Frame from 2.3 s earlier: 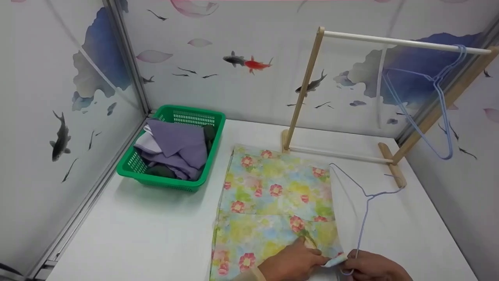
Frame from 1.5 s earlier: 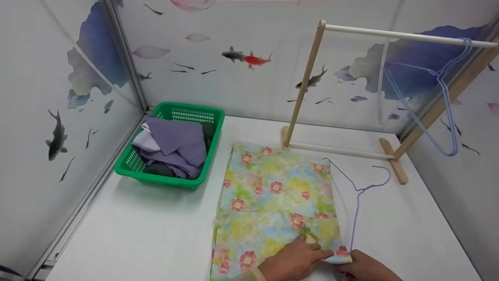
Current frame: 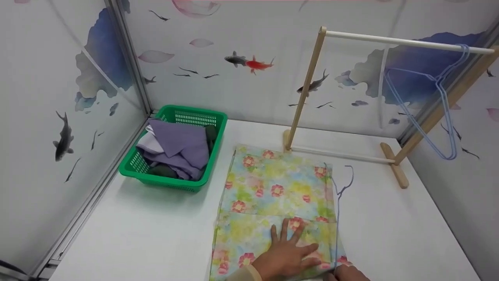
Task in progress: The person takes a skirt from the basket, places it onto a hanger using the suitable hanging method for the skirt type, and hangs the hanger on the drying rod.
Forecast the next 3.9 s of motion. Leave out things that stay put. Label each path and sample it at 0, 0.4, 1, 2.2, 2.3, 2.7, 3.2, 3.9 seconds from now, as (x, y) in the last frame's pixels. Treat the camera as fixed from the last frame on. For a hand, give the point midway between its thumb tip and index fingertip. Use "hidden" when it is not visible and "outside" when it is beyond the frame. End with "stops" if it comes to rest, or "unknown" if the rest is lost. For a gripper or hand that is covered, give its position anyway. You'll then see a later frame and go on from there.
blue wire hanger: (338, 197) (333, 194) hidden (324, 193) (324, 193) (319, 192) (315, 191) (314, 191)
left hand: (322, 252) (320, 258) (320, 256) (288, 244) (279, 242) (279, 243) unknown

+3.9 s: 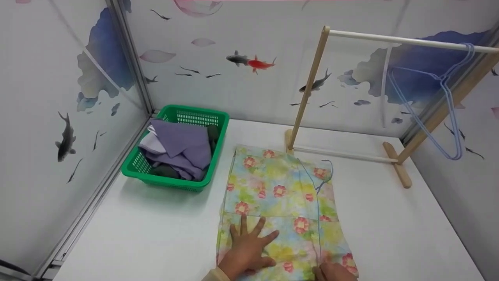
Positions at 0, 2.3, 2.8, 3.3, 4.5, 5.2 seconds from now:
yellow floral skirt: (281, 214) (281, 214) (281, 214) (281, 214) (287, 211) (296, 207)
blue wire hanger: (317, 191) (294, 193) (288, 192) (288, 192) hidden (326, 147)
right hand: (319, 276) (287, 279) stops

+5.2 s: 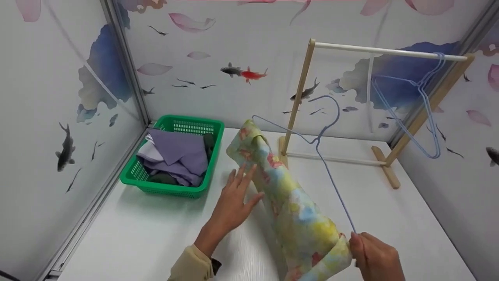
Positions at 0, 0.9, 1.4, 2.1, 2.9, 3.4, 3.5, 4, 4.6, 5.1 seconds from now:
yellow floral skirt: (290, 207) (289, 233) (290, 233) (294, 232) (293, 241) (288, 250) (289, 250) (303, 233) (347, 189) (345, 159)
blue wire hanger: (315, 148) (304, 172) (303, 169) (297, 166) (311, 185) (314, 194) (314, 194) (335, 177) (391, 123) (383, 95)
left hand: (261, 179) (226, 185) (225, 184) (221, 187) (229, 196) (233, 199) (235, 198) (233, 179) (226, 193) (227, 200)
right hand: (352, 244) (380, 223) (371, 216) (386, 204) (354, 226) (355, 251) (357, 250) (376, 237) (405, 199) (386, 164)

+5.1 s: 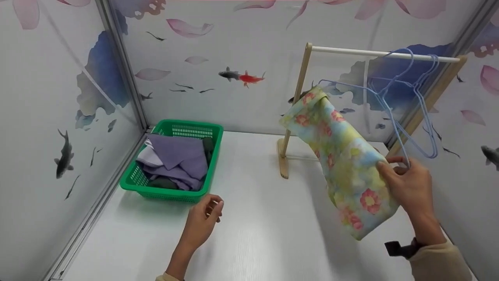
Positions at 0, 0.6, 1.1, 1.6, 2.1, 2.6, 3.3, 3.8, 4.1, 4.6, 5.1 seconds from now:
yellow floral skirt: (345, 160) (341, 146) (340, 134) (323, 137) (307, 139) stops
blue wire hanger: (380, 97) (376, 88) (376, 74) (343, 76) (324, 86) stops
left hand: (228, 203) (226, 206) (228, 207) (227, 210) (227, 214) (229, 216) (232, 217) (234, 218) (236, 220) (239, 223) (235, 208)
right hand: (384, 164) (376, 147) (375, 133) (351, 127) (329, 135) (323, 135) (329, 137) (339, 154) (341, 178) (327, 216) (313, 236)

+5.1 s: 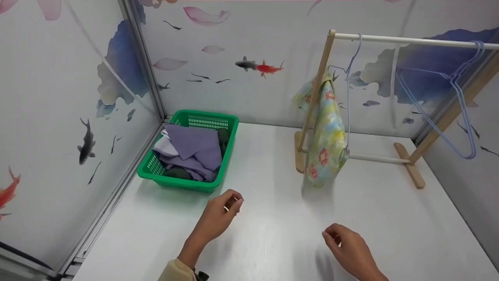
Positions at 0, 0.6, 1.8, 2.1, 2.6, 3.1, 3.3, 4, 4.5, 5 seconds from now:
purple skirt: (191, 151) (191, 151) (192, 149) (196, 149) (206, 138) (216, 134) (222, 130) (278, 168) (282, 181) (282, 184)
left hand: (247, 202) (223, 150) (208, 152) (203, 134) (204, 114) (220, 105) (228, 100) (268, 119) (279, 132) (288, 140)
right hand: (327, 235) (329, 238) (341, 248) (342, 248) (345, 247) (340, 235) (338, 230) (317, 221) (335, 214) (306, 232)

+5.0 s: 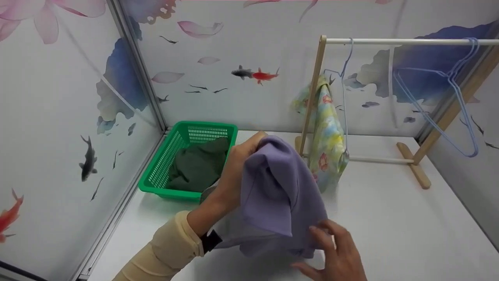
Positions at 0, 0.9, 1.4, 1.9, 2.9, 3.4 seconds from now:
purple skirt: (277, 195) (275, 209) (298, 197) (301, 202) (316, 236) (284, 226)
left hand: (281, 150) (264, 153) (234, 142) (237, 143) (224, 181) (246, 163)
right hand: (307, 241) (334, 222) (406, 187) (413, 196) (466, 230) (358, 192)

